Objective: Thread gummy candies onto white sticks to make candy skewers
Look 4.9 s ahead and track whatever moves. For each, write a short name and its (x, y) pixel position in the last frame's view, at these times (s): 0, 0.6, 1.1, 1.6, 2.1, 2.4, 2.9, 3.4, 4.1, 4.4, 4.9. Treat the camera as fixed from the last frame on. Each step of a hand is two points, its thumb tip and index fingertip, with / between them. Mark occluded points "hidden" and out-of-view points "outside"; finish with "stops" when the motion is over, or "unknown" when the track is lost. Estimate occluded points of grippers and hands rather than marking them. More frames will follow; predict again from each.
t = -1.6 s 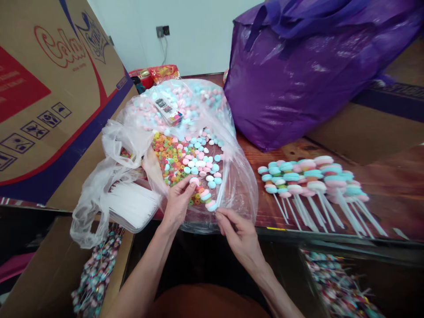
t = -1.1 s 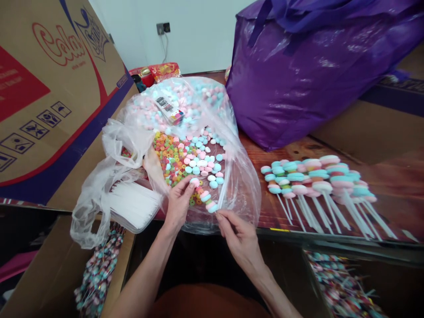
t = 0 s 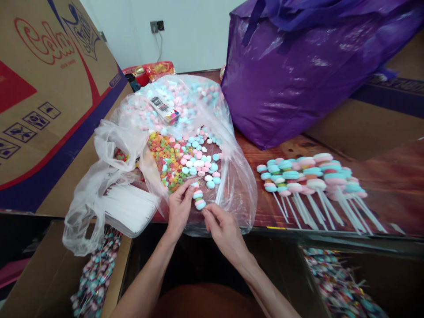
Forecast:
candy skewer with pink and white top: (198, 198) (198, 195) (272, 176) hidden hidden hidden hidden hidden hidden hidden hidden
white skewer stick: hidden hidden hidden hidden hidden (231, 189) (237, 192) (227, 194) (220, 198) (215, 200) (206, 199)
pink and white round candy: (195, 185) (196, 185) (266, 163) hidden hidden hidden hidden hidden hidden hidden hidden
pink and blue round candy: hidden hidden hidden hidden hidden (202, 177) (211, 182) (204, 184) (200, 182) (202, 188) (196, 184)
left hand: (193, 187)/(195, 180) (194, 187)/(194, 181) (194, 188)/(188, 174) (195, 188)/(196, 182) (207, 175)/(206, 172) (203, 178)/(206, 173) (212, 183)/(214, 186) (207, 184)/(205, 184) (206, 184)/(201, 181) (208, 189)/(206, 185) (201, 187)/(200, 177)
right hand: (205, 210)/(205, 222) (204, 205)/(202, 214) (285, 198)/(270, 199) (365, 186)/(367, 184) (224, 197)/(223, 194) (232, 193)/(231, 192) (237, 203)/(238, 210) (230, 203)/(232, 210) (235, 212)/(237, 225) (222, 212)/(217, 215) (213, 210)/(205, 208)

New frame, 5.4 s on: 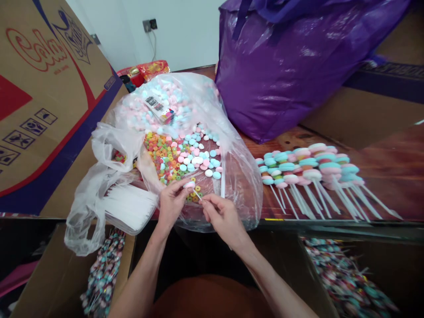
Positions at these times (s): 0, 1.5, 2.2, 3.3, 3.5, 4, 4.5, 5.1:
white skewer stick: (197, 194) (211, 197) (204, 200) (226, 187) (227, 187) (227, 187) (224, 188) (221, 188)
pink and blue round candy: (189, 185) (211, 198) (205, 201) (227, 190) (227, 190) (228, 190) (225, 191) (223, 191)
green gummy ring: hidden (194, 184) (196, 191) (225, 183) (226, 182) (226, 183) (223, 184) (220, 184)
blue and white round candy: hidden hidden hidden (218, 175) (218, 171) (206, 180) (205, 177) (208, 180)
left hand: (191, 188)/(192, 180) (197, 186)/(197, 187) (198, 193)/(198, 190) (207, 177)/(213, 173) (215, 178)/(223, 174) (208, 179)/(209, 183) (206, 177)/(207, 177) (207, 182)/(211, 180)
right hand: (202, 200)/(204, 213) (217, 207)/(214, 212) (214, 206)/(208, 208) (229, 195)/(225, 203) (230, 196)/(227, 204) (230, 196)/(226, 204) (228, 197)/(224, 202) (226, 199)/(221, 202)

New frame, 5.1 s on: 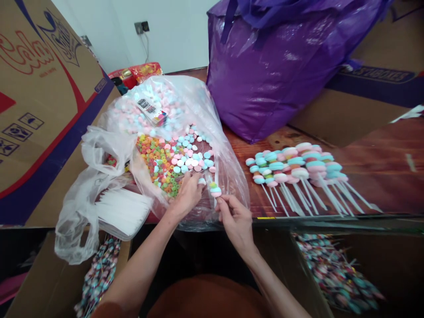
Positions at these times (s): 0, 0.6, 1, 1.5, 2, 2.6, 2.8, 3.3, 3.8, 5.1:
white skewer stick: (215, 189) (200, 192) (199, 193) (200, 191) (206, 187) (204, 188) (203, 189) (198, 191) (195, 196) (203, 187)
pink and blue round candy: (216, 192) (203, 195) (201, 196) (201, 194) (209, 191) (207, 192) (206, 193) (202, 195) (200, 199) (207, 193)
green gummy ring: (213, 185) (198, 189) (197, 190) (202, 189) (206, 187) (204, 188) (203, 189) (198, 191) (196, 196) (203, 188)
blue and white round candy: (202, 181) (188, 178) (191, 182) (198, 187) (203, 183) (201, 184) (199, 184) (194, 186) (191, 192) (201, 184)
yellow-orange gummy ring: hidden hidden hidden hidden hidden hidden (181, 181) (184, 180) (183, 187) (197, 179)
left hand: (201, 184)/(205, 181) (192, 179)/(190, 172) (192, 185)/(194, 178) (196, 187)/(202, 183) (177, 180)/(184, 175) (181, 184)/(183, 183) (183, 183)/(186, 183) (188, 182)/(188, 180) (187, 188)/(187, 186) (190, 177)/(187, 172)
right hand: (219, 200)/(215, 203) (209, 202)/(203, 201) (206, 202)/(208, 214) (203, 198)/(202, 208) (213, 196)/(212, 206) (210, 197)/(208, 204) (210, 198)/(207, 203) (208, 201)/(203, 202) (207, 203)/(202, 205) (211, 198)/(207, 204)

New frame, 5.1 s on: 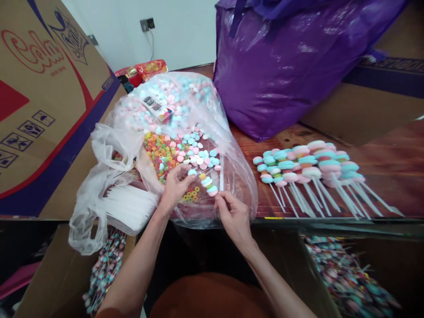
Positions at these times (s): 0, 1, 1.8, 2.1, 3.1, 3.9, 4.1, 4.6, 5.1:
white skewer stick: (209, 185) (201, 187) (204, 184) (208, 186) (258, 175) (263, 163) (268, 162) (281, 176) (281, 176)
pink and blue round candy: (213, 191) (208, 194) (208, 192) (214, 194) (261, 181) hidden hidden hidden hidden
blue and white round candy: (207, 182) (200, 185) (203, 184) (208, 186) (256, 173) hidden hidden hidden hidden
blue and white round candy: (192, 173) (193, 177) (198, 177) (201, 178) (250, 166) hidden hidden hidden hidden
pink and white round candy: hidden hidden hidden hidden hidden hidden hidden (196, 175) (206, 170)
left hand: (196, 175)/(193, 170) (193, 179)/(193, 172) (194, 179)/(193, 166) (197, 180)/(196, 169) (198, 184)/(200, 177) (203, 166)/(208, 164) (200, 168)/(204, 163) (196, 178)/(198, 171) (203, 173)/(211, 168)
right hand: (217, 196)/(213, 202) (212, 198)/(209, 203) (215, 197)/(208, 200) (223, 199)/(213, 199) (271, 187)/(264, 186) (261, 171)/(254, 164) (268, 170)/(260, 162) (232, 184)/(224, 183) (232, 187)/(227, 185)

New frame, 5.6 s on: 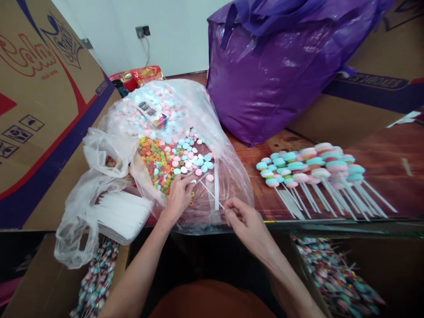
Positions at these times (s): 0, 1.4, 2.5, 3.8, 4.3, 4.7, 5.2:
white skewer stick: (212, 194) (191, 189) (204, 194) (196, 200) (197, 190) stops
pink and white round candy: (193, 181) (188, 185) (202, 192) (194, 197) (198, 192) stops
left hand: (192, 184)/(198, 178) (185, 187)/(193, 178) (190, 194)/(197, 192) (190, 191)/(187, 187) (180, 179)/(183, 174) (176, 174)/(180, 172) (181, 169)/(183, 167)
right hand: (225, 210)/(226, 217) (195, 195)/(186, 190) (209, 203)/(204, 202) (203, 209)/(201, 218) (203, 198)/(200, 205) stops

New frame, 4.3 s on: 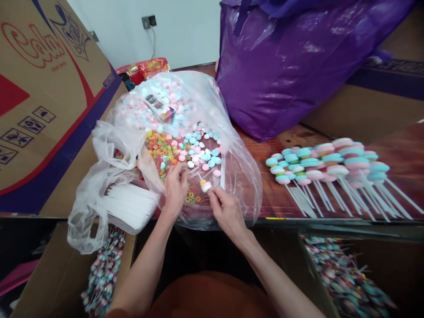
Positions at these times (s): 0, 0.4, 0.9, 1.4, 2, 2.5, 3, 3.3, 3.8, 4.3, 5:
pink and white round candy: (206, 186) (207, 188) (206, 189) (207, 188) (204, 191) (203, 191) (205, 191) (205, 195) (209, 191) stops
blue and white round candy: hidden hidden hidden (194, 168) (190, 173) (191, 175) (196, 181) (201, 190) (204, 183) stops
left hand: (188, 173)/(190, 168) (183, 168)/(187, 166) (189, 163)/(190, 161) (190, 173)/(198, 167) (195, 176)/(193, 168) (194, 178)/(194, 168) (194, 185)/(199, 175) (200, 196)/(207, 187) (183, 185)/(189, 182) (184, 185)/(191, 182) (188, 179)/(193, 178)

